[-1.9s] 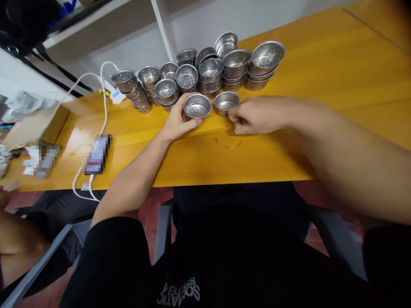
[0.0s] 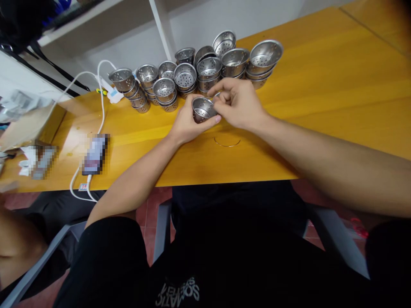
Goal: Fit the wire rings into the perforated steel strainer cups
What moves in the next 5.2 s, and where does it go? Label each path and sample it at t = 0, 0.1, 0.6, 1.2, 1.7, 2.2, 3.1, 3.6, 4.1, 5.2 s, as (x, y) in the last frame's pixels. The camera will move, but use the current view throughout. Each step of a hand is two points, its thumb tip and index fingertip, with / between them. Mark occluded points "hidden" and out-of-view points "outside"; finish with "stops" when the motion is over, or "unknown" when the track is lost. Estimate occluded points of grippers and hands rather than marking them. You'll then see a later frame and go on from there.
perforated steel strainer cup: (204, 110) (203, 110) (203, 110) (203, 110) (202, 109) (197, 105) (159, 79) (164, 82) stops
perforated steel strainer cup: (222, 100) (222, 100) (222, 100) (222, 100) (222, 100) (222, 100) (224, 103) (223, 104) (221, 104) (189, 103)
thin curved wire ring: (209, 101) (206, 106) (205, 110) (205, 110) (204, 110) hidden hidden hidden hidden hidden
thin curved wire ring: (227, 145) (227, 145) (227, 145) (227, 145) (227, 145) (227, 145) (227, 145) (227, 145) (227, 145) (219, 137)
left hand: (218, 123)/(205, 100) (216, 121)/(206, 102) (216, 128)/(208, 100) (214, 126)/(209, 100) (211, 126)/(207, 98) (207, 119)/(199, 92) (169, 88)/(149, 68) (170, 91)/(149, 69) (177, 94)/(161, 67) (202, 113)/(189, 90)
right hand: (199, 102)/(204, 102) (199, 104)/(205, 106) (201, 110)/(212, 107) (197, 110)/(213, 107) (199, 113)/(209, 109) (207, 119)/(199, 113) (212, 111)/(201, 86) (221, 91)/(215, 88) (228, 107)/(229, 107) (234, 140)/(233, 143)

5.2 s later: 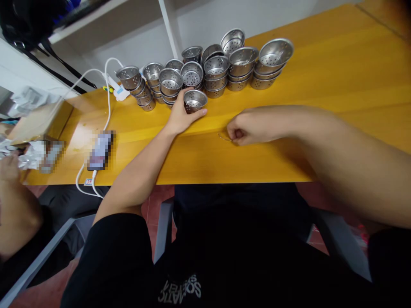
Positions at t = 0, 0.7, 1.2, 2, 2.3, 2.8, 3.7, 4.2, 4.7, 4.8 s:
perforated steel strainer cup: (195, 102) (194, 101) (198, 101) (202, 106) (205, 101) (205, 105) stops
thin curved wire ring: (224, 137) (224, 120) (231, 94) (221, 92) (220, 90) (218, 94) (215, 99) (216, 100) (213, 104) (214, 106)
left hand: (207, 112)/(195, 89) (203, 115)/(194, 90) (201, 119)/(195, 88) (213, 124)/(203, 95) (211, 117)/(204, 89) (216, 120)/(205, 93) (221, 127)/(211, 94) (221, 127)/(211, 96) (216, 117)/(211, 99) (217, 120)/(212, 99)
right hand: (239, 140)/(238, 143) (233, 129)/(231, 130) (224, 96)/(227, 96) (211, 96)/(220, 98) (212, 93)/(217, 97) (210, 101)/(212, 100) (207, 103)/(210, 103) (211, 105)/(211, 105) (217, 110)/(216, 105) (218, 116)/(220, 106)

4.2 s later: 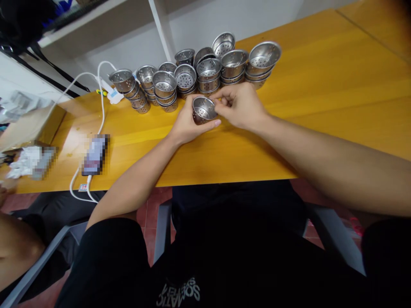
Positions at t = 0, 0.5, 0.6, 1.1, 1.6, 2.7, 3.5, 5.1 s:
perforated steel strainer cup: (204, 110) (199, 107) (202, 108) (202, 109) (198, 106) (244, 32) (236, 52) (235, 47)
thin curved wire ring: (209, 102) (206, 106) (208, 107) (206, 110) hidden hidden hidden hidden
left hand: (216, 128)/(205, 98) (210, 118)/(204, 101) (212, 121)/(206, 100) (212, 122)/(206, 99) (206, 122)/(200, 94) (205, 118)/(199, 96) (208, 120)/(204, 103) (200, 114)/(196, 106)
right hand: (205, 106)/(205, 106) (210, 112)/(209, 107) (211, 117)/(214, 108) (209, 118)/(213, 110) (207, 114)/(208, 106) (237, 57)/(240, 50) (230, 59)/(237, 57) (220, 88)/(222, 83)

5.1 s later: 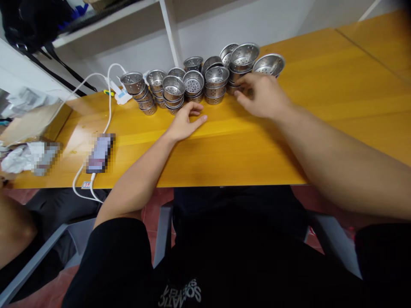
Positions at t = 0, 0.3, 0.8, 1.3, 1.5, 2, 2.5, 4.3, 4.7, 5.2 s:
perforated steel strainer cup: (173, 88) (173, 88) (173, 88) (173, 88) (173, 88) (173, 88) (173, 88) (173, 88) (173, 88) (199, 92)
perforated steel strainer cup: (132, 83) (132, 83) (132, 83) (132, 82) (133, 82) (144, 74) (211, 112) (207, 114) (208, 118) (208, 118)
right hand: (227, 94)/(228, 89) (228, 99)/(230, 100) (223, 109)/(226, 108) (222, 111)/(225, 110) (222, 111)/(226, 109) (220, 105)/(219, 99) (207, 126)/(205, 125) (267, 111)/(273, 109) (258, 104)/(266, 103) (215, 112)/(208, 100)

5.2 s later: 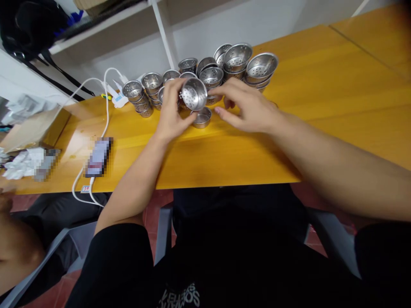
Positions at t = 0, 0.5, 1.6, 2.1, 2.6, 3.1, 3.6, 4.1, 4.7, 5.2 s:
perforated steel strainer cup: (193, 94) (203, 105) (198, 108) (200, 111) (197, 114) stops
perforated steel strainer cup: (261, 67) (261, 67) (261, 67) (261, 67) (260, 66) (260, 44) (205, 103) (205, 104) (201, 103) (197, 100)
thin curved wire ring: hidden hidden hidden hidden hidden hidden hidden hidden (221, 96) (240, 112)
left hand: (199, 114)/(188, 81) (211, 121)/(205, 92) (207, 118)/(197, 94) (205, 122)/(197, 100) (205, 126)/(195, 92) (204, 124)/(199, 88) (205, 125)/(202, 86) (205, 125)/(204, 90) (209, 121)/(199, 87) (201, 118)/(191, 91)
right hand: (210, 113)/(203, 101) (205, 120)/(203, 110) (238, 119)/(245, 114) (238, 107)/(245, 104) (259, 84)/(252, 78) (249, 76)/(245, 72) (209, 125)/(197, 115) (208, 120)/(201, 103) (213, 105)/(207, 98) (235, 116)/(240, 111)

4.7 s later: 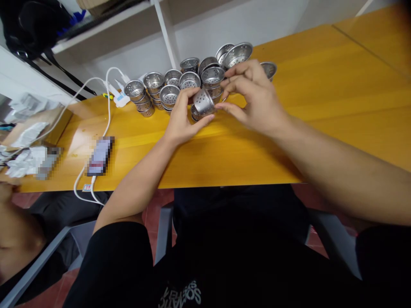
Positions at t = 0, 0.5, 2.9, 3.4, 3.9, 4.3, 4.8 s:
perforated steel strainer cup: (268, 71) (268, 71) (260, 75) (260, 75) (260, 70) (241, 58) (214, 86)
thin curved wire ring: (223, 96) (242, 112) (243, 114) (243, 114) (243, 114) (243, 114) hidden
left hand: (210, 121)/(201, 86) (202, 118)/(192, 91) unknown
right hand: (214, 104)/(208, 98) (236, 116)/(242, 111) (246, 89)/(253, 85) (255, 91)/(254, 88) (261, 80)/(257, 79) (238, 83)/(234, 77) (214, 112)/(210, 101)

